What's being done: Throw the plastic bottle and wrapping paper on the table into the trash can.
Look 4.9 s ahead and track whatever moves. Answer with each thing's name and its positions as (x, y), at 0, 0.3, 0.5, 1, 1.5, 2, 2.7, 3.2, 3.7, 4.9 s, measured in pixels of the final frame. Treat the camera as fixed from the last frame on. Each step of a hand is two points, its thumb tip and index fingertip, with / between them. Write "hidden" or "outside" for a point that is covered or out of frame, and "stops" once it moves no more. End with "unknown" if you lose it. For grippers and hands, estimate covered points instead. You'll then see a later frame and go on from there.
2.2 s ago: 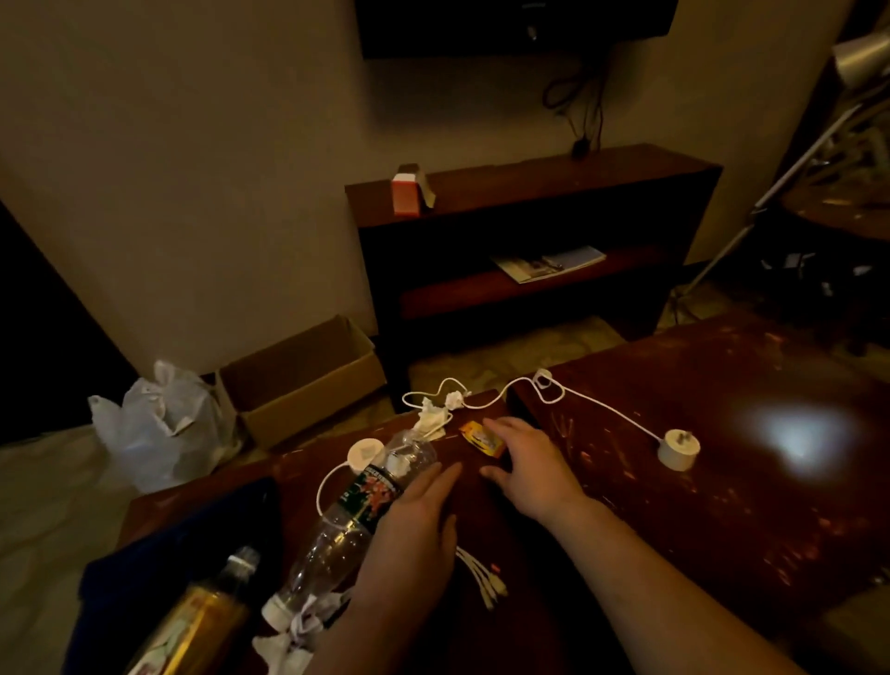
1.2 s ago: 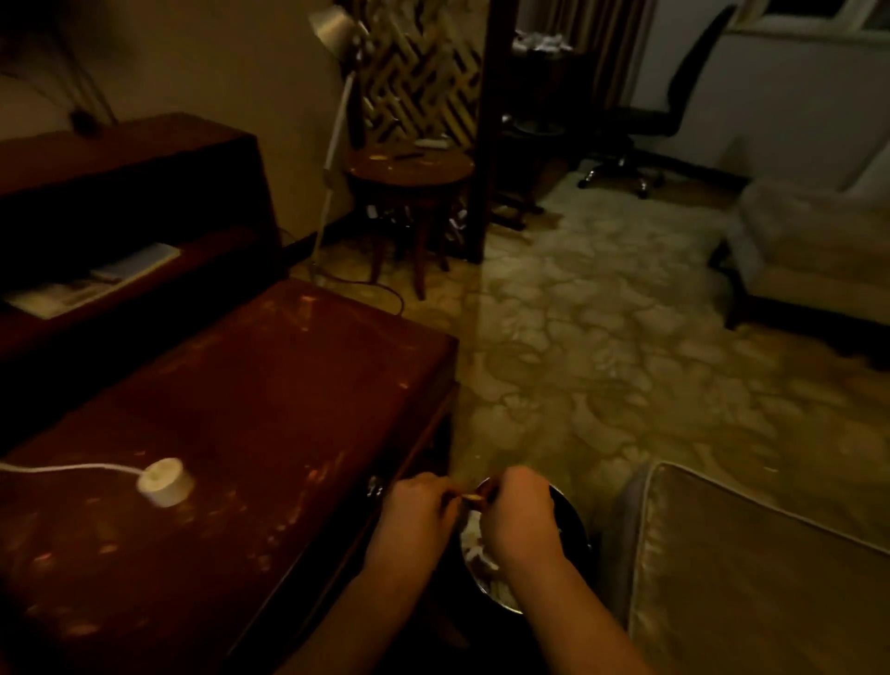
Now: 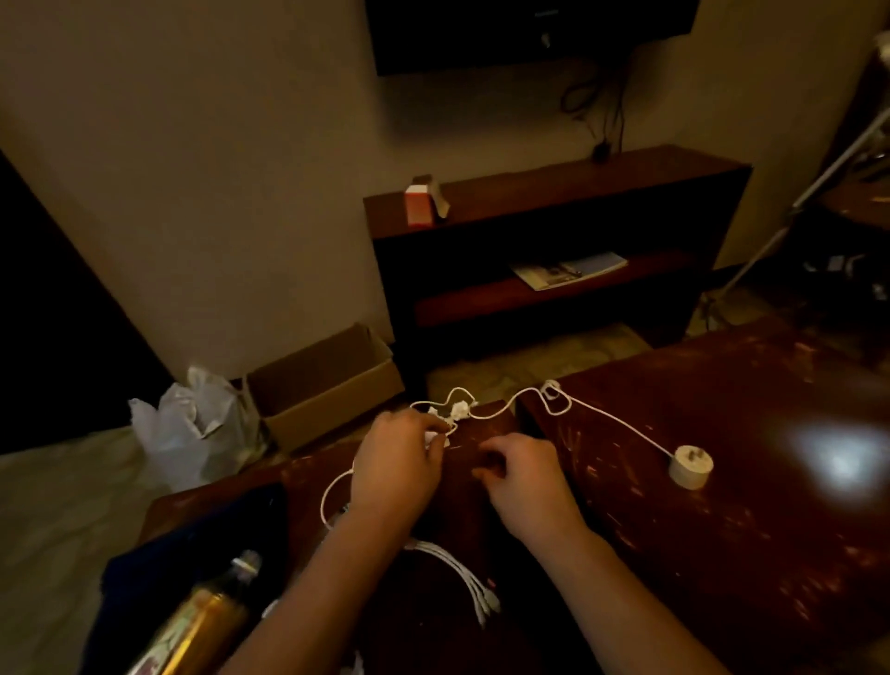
crumpled white paper: (435, 438) (447, 428) (449, 426) (523, 446) outside hidden hidden hidden hidden hidden
small white paper wad: (460, 411) (460, 411) (460, 411) (460, 411) (460, 411) (460, 411) (460, 411) (460, 411) (469, 431) outside
left hand: (442, 435)/(447, 418) (456, 440)/(442, 416) (444, 428)/(443, 416) (530, 430)/(528, 419) outside outside (590, 451)/(601, 443) (447, 412)/(442, 397) (468, 438)/(465, 429) outside
right hand: (475, 466)/(475, 437) (479, 452)/(477, 426) (496, 444)/(493, 422) (522, 457)/(521, 417) outside outside (610, 486)/(598, 458) (510, 440)/(498, 406) (519, 431)/(510, 411) outside

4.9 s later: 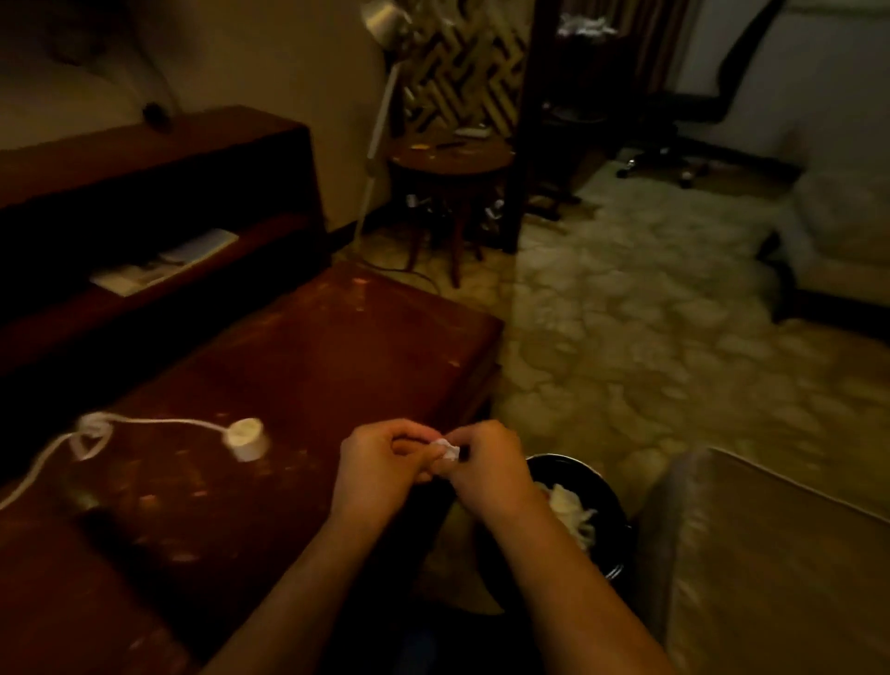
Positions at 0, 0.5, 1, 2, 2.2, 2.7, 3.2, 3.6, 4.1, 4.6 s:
large crumpled white tissue: outside outside outside outside outside outside outside (524, 465) hidden hidden
left hand: (443, 452)/(443, 446) (547, 479)/(562, 447) (56, 614)/(72, 553) outside outside outside (41, 663)/(36, 655) (487, 485)/(510, 449) (512, 493)/(529, 443) outside
right hand: (431, 460)/(433, 467) (540, 479)/(548, 458) (54, 590)/(36, 571) outside outside outside (75, 659)/(71, 660) (529, 463)/(532, 474) (529, 466)/(527, 448) outside

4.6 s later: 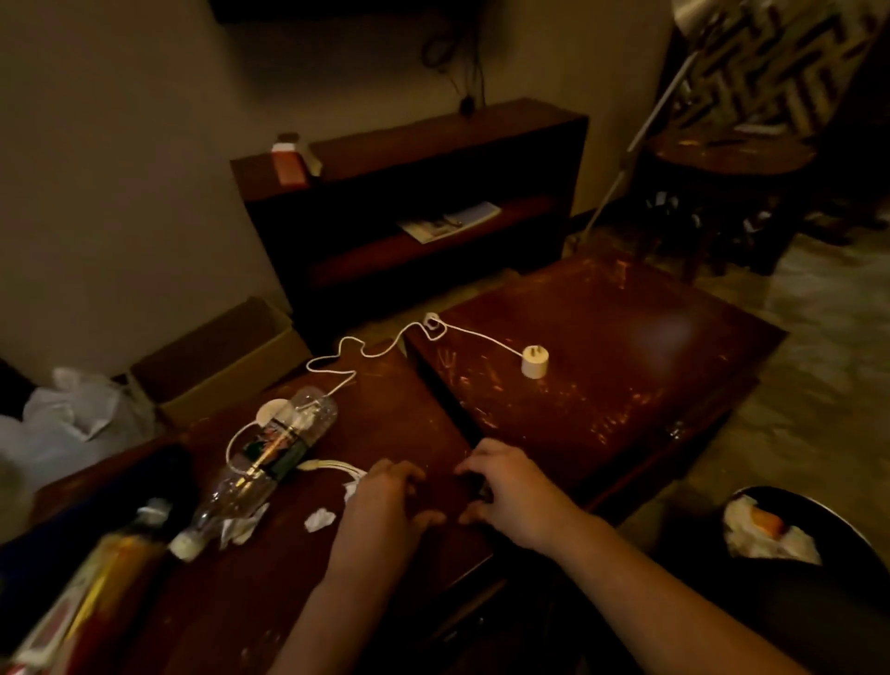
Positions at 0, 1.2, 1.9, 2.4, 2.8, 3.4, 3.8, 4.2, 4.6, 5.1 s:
small white paper scrap: (320, 520) (348, 504) (430, 468) (761, 449) hidden hidden hidden hidden hidden hidden
clear plastic bottle with green label: (259, 469) (259, 469) (259, 469) (259, 469) (259, 469) (259, 469) (259, 469) (269, 462) (369, 419) (805, 489)
left hand: (443, 515)/(428, 468) (358, 513)/(357, 492) (426, 480)/(427, 469) (737, 464)/(764, 438) (832, 528)/(842, 497) (443, 468)/(455, 434) (228, 508)/(237, 474) (271, 514)/(216, 442) (366, 485)/(327, 404) (819, 521)/(782, 462)
right hand: (461, 515)/(451, 473) (465, 483)/(453, 464) (422, 492)/(407, 458) (751, 456)/(741, 457) (862, 519)/(865, 522) (455, 452)/(442, 435) (378, 478)/(356, 461) (384, 469)/(368, 462) (504, 420)/(489, 404) (849, 513)/(837, 501)

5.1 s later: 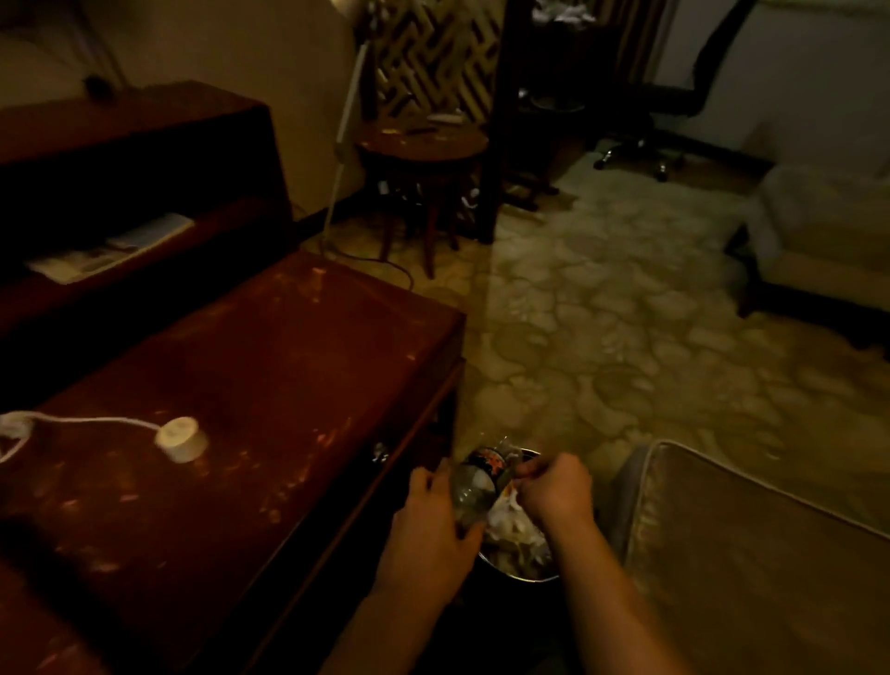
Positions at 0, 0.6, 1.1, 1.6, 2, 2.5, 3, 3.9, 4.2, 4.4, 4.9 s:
small white paper wad: outside outside outside outside outside outside (63, 621) hidden hidden hidden hidden
clear plastic bottle with green label: (480, 482) (516, 545) stops
left hand: (487, 516)/(459, 462) (428, 528)/(427, 468) outside outside outside outside (46, 643)/outside (456, 504)/(465, 471) (200, 605)/(196, 541) outside unknown
right hand: (520, 483)/(509, 478) (527, 456)/(508, 445) outside outside outside outside outside (499, 461)/(485, 447) (189, 536)/(182, 509) outside unknown

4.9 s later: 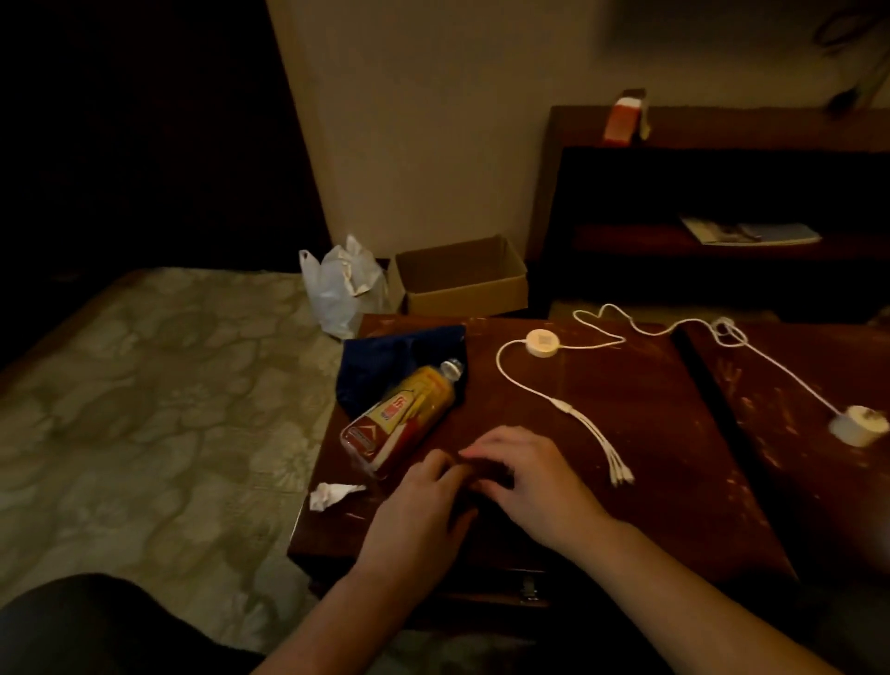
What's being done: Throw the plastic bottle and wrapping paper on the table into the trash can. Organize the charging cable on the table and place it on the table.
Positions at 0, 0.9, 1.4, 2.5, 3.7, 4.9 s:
crumpled white tissue piece: (332, 494) (348, 493) (602, 470) hidden hidden hidden
yellow and red drink bottle: (399, 419) (399, 419) (399, 419) hidden (576, 426) outside
left hand: (483, 505)/(490, 453) (353, 516)/(334, 479) (600, 474)/(593, 475) outside (589, 462)/(566, 381) outside
right hand: (474, 485)/(456, 449) (422, 481)/(413, 445) (590, 485)/(575, 453) outside (603, 411)/(625, 368) outside

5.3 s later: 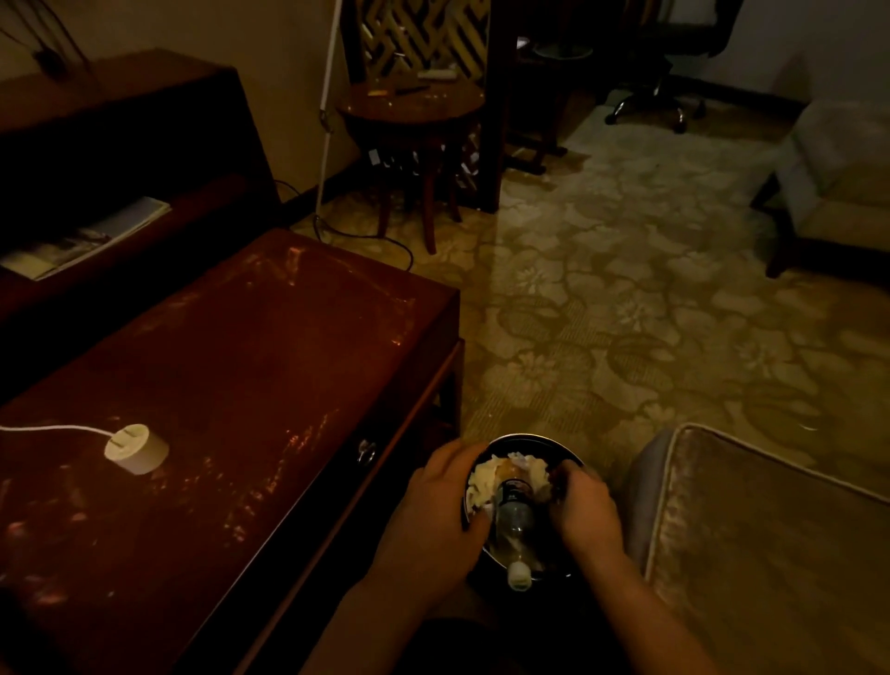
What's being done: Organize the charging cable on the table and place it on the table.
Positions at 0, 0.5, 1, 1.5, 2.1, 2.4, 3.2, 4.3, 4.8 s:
left hand: (494, 499)/(486, 429) (401, 519)/(412, 437) outside outside outside outside outside outside outside
right hand: (553, 502)/(549, 482) (418, 493)/(417, 460) outside outside outside outside outside outside outside

